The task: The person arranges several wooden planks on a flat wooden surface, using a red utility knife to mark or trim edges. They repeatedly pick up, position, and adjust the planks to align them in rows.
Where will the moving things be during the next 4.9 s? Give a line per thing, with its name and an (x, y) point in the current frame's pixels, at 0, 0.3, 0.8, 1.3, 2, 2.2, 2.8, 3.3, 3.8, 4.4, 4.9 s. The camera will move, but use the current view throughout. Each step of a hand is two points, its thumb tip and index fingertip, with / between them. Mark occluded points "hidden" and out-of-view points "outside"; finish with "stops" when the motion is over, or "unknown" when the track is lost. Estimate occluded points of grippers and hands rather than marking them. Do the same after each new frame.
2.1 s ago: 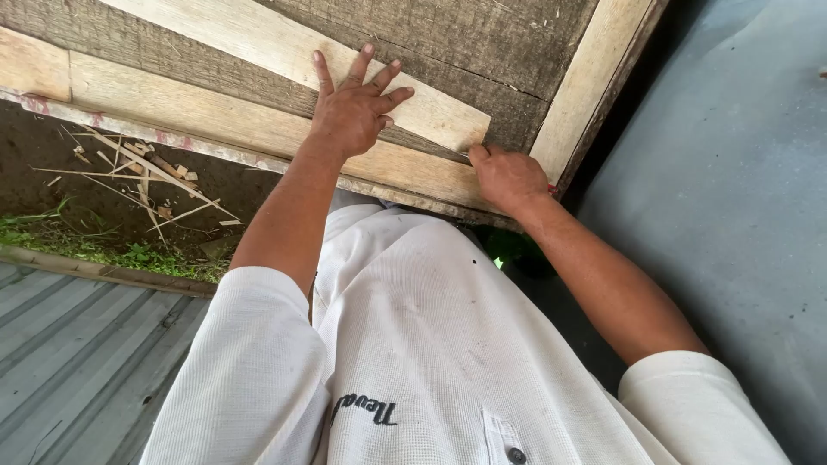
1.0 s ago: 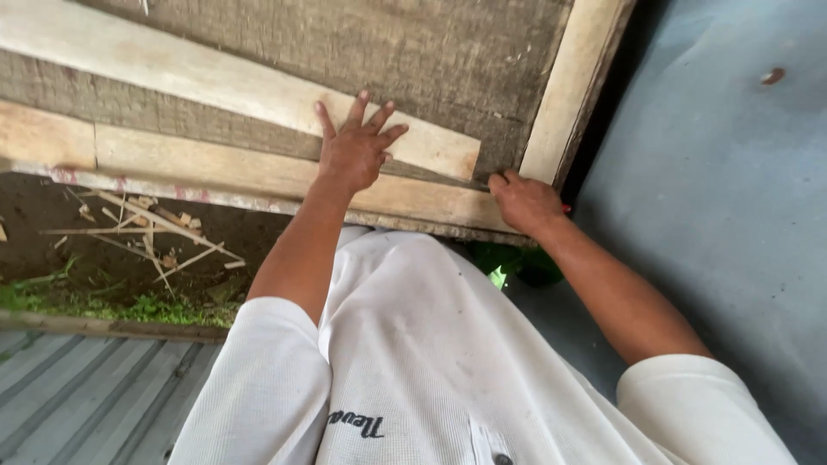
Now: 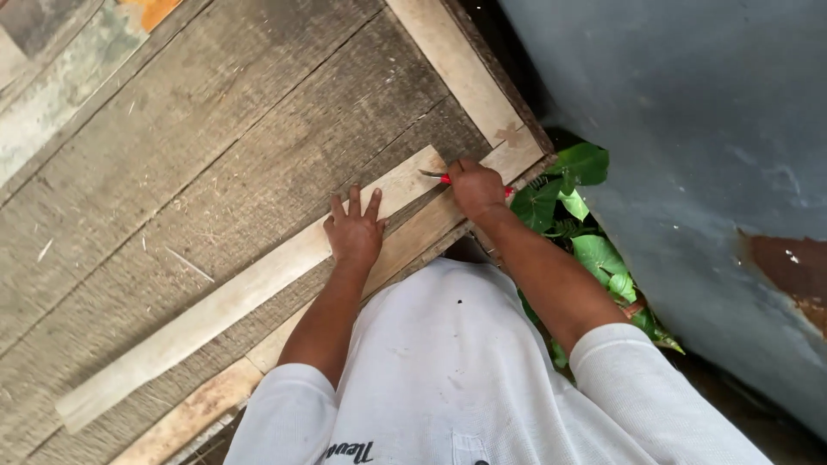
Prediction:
long pale wooden plank: (262, 279) (269, 273) (268, 271) (295, 293) (260, 273) (261, 271) (267, 268) (266, 266) (270, 265) (268, 268) (254, 276)
red utility knife: (447, 178) (445, 179) (480, 203) (442, 174) (426, 170) (426, 170) (422, 168) (420, 168) (425, 170) (431, 180) (439, 187)
left hand: (385, 221)/(376, 192) (383, 221)/(374, 190) (381, 218)/(373, 188) (406, 193)/(381, 156) (410, 191)/(407, 152) (411, 189)/(409, 151) (417, 183)/(407, 151) stops
right hand: (456, 181)/(458, 174) (455, 180)/(455, 170) (479, 216)/(479, 203) (443, 182)/(449, 184) (432, 185)/(436, 180) (432, 187)/(435, 179) (429, 182)/(431, 174) (427, 185)/(431, 176) (432, 186)/(436, 177) (439, 197)/(442, 186) (448, 200)/(451, 191)

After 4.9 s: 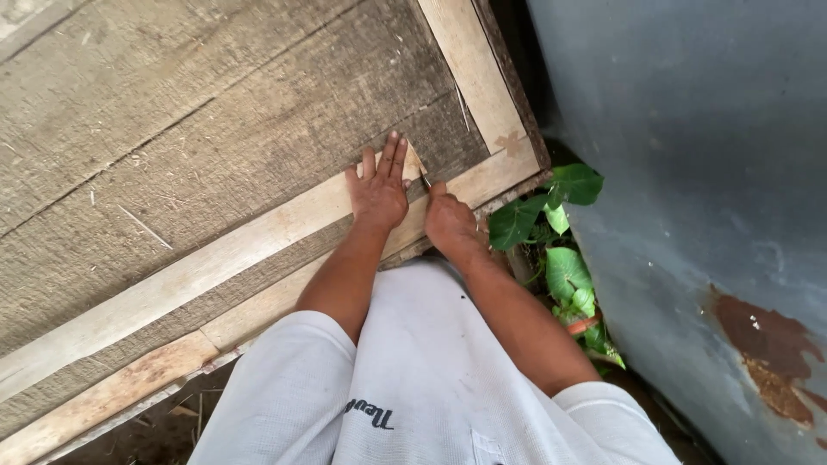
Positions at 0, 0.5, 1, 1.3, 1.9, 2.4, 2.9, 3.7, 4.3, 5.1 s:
red utility knife: (429, 187) (433, 199) (415, 160) (417, 161) (416, 162) (415, 162) (422, 172) (427, 191) (434, 198) (417, 157)
right hand: (436, 204)/(441, 193) (439, 214)/(443, 212) (419, 174)/(428, 171) (420, 175)/(428, 173) (417, 179)/(426, 171) (420, 180)/(426, 173) (429, 195)/(433, 185) (438, 205)/(441, 199) (440, 210)/(446, 208) (424, 177)/(428, 171)

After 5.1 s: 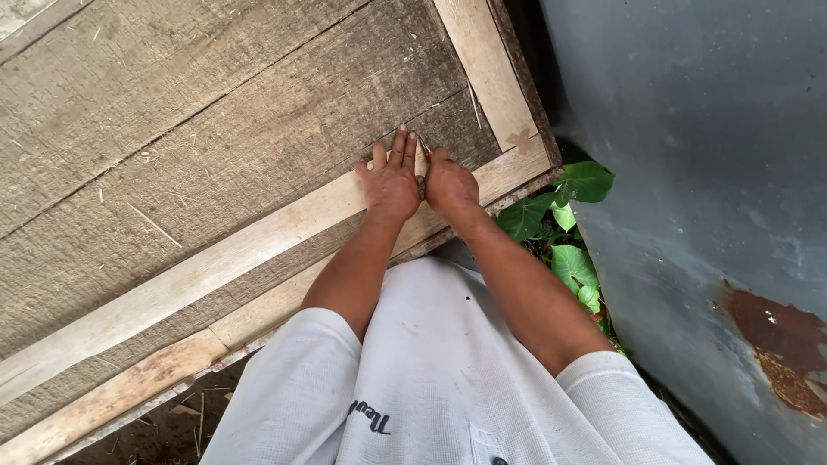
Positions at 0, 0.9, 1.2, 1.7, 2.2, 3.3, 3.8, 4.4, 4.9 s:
red utility knife: (428, 154) (428, 158) (428, 162) (438, 183) (434, 186) (425, 152) (426, 157) (460, 181) (430, 162)
right hand: (435, 173)/(439, 167) (434, 177)/(439, 168) (435, 186)/(441, 172) (446, 201)/(452, 190) (439, 203)/(443, 194) (428, 170)/(436, 165) (425, 176)/(437, 172) (450, 193)/(458, 186) (428, 176)/(436, 168)

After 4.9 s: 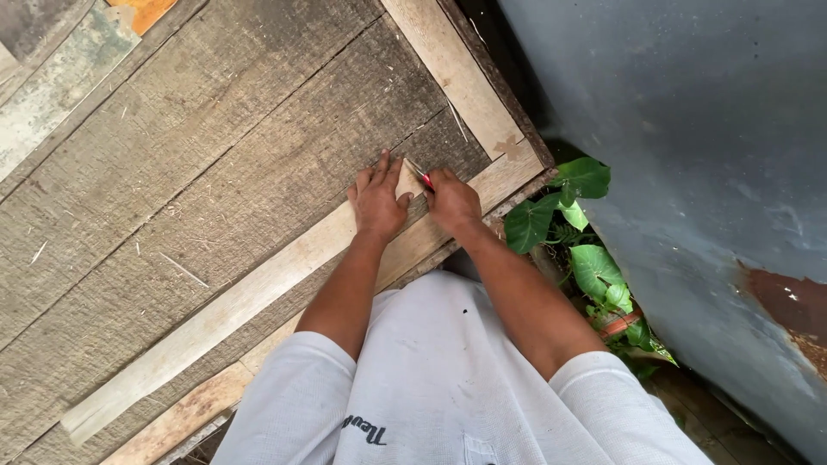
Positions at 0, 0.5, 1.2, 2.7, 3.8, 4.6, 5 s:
long pale wooden plank: (251, 293) (249, 300) (278, 288) (285, 291) (301, 278) (282, 283) (275, 287)
red utility knife: (426, 181) (428, 161) (471, 167) (468, 167) (450, 130) (435, 128) (427, 128)
left hand: (411, 197)/(399, 159) (407, 189)/(395, 159) (443, 192)/(447, 164) (401, 222)/(382, 189) (423, 194)/(404, 169) (417, 189)/(403, 166) (415, 189)/(401, 167)
right hand: (426, 194)/(433, 185) (421, 174)/(431, 172) (464, 178)/(468, 176) (455, 177)/(462, 166) (451, 141)/(455, 122) (430, 143)/(445, 136) (424, 141)/(434, 135)

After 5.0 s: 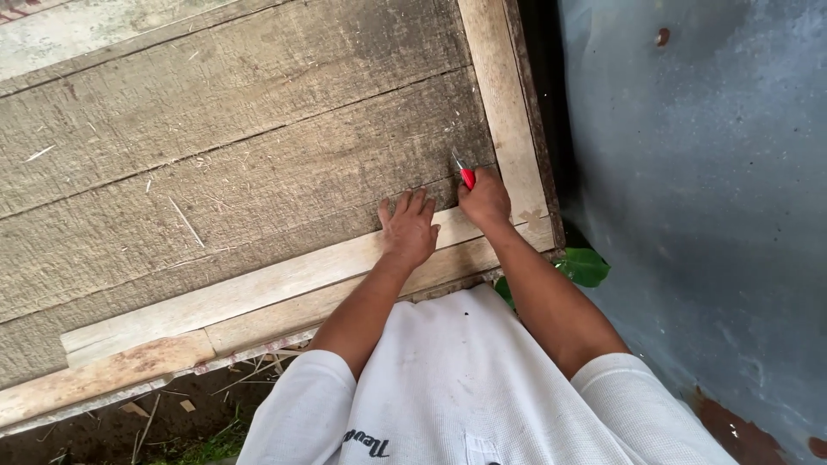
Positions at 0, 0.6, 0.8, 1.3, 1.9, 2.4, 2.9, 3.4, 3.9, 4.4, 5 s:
long pale wooden plank: (287, 278) (274, 294) (260, 304) (225, 331) (225, 331) (247, 309) (289, 295) (285, 295) (271, 301) (268, 302) (263, 304)
red utility knife: (467, 177) (440, 191) (393, 218) (238, 349) (232, 337) (430, 234) (475, 233) (480, 231) (482, 234) (481, 239) (484, 233)
thin wood sliver: hidden (425, 189) (380, 222) (248, 357) hidden hidden hidden hidden hidden hidden hidden
left hand: (437, 226)/(431, 201) (418, 238)/(411, 223) (386, 258)/(373, 239) (303, 325)/(282, 312) (291, 333)/(265, 311) (365, 282)/(347, 242) (367, 275)/(367, 242) (373, 270)/(368, 240) (356, 280)/(346, 247) (350, 278)/(347, 248) (312, 299)/(266, 270)
right hand: (460, 187)/(470, 184) (428, 204)/(431, 193) (383, 235)/(385, 222) (241, 368)/(237, 354) (233, 351)/(231, 339) (431, 244)/(428, 224) (478, 246)/(473, 213) (482, 241)/(477, 211) (478, 243)/(478, 217) (476, 244)/(471, 214) (480, 243)/(479, 212)

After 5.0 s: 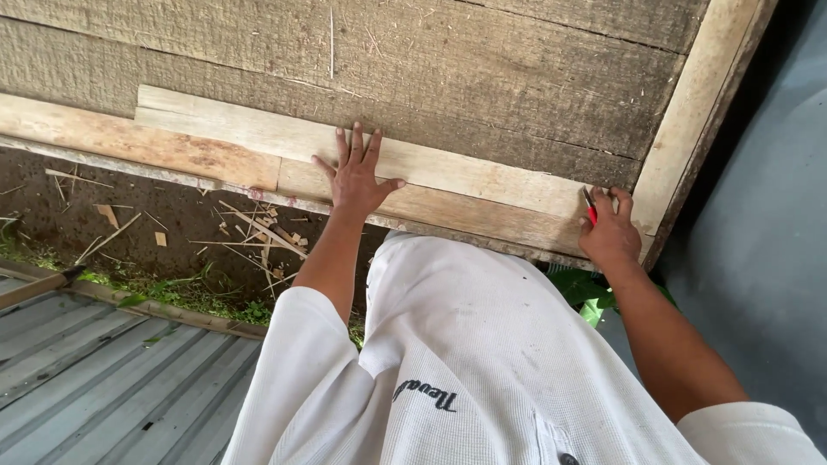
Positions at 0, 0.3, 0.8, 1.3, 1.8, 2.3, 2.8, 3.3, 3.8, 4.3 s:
long pale wooden plank: (372, 154) (367, 150) (365, 149) (374, 148) (383, 153) (411, 159) (409, 158) (383, 156) (359, 150) (366, 151)
red utility knife: (591, 213) (589, 211) (588, 211) (600, 207) (619, 194) (626, 193) (623, 196) (583, 191) (511, 187) (506, 188)
left hand: (404, 182)/(378, 128) (396, 178)/(376, 127) (393, 172)/(376, 128) (389, 175)/(377, 128) (398, 174)/(401, 136) (450, 185)/(449, 145) (450, 185)/(450, 146) (449, 187)/(450, 150) (416, 191)/(429, 156) (407, 192)/(427, 162)
right hand: (583, 220)/(596, 192) (581, 219)/(594, 190) (582, 217)/(592, 184) (593, 215)/(596, 184) (608, 209)/(616, 183) (611, 208)/(625, 189) (613, 208)/(626, 196) (593, 206)/(588, 179) (498, 200)/(506, 169) (494, 199)/(504, 169)

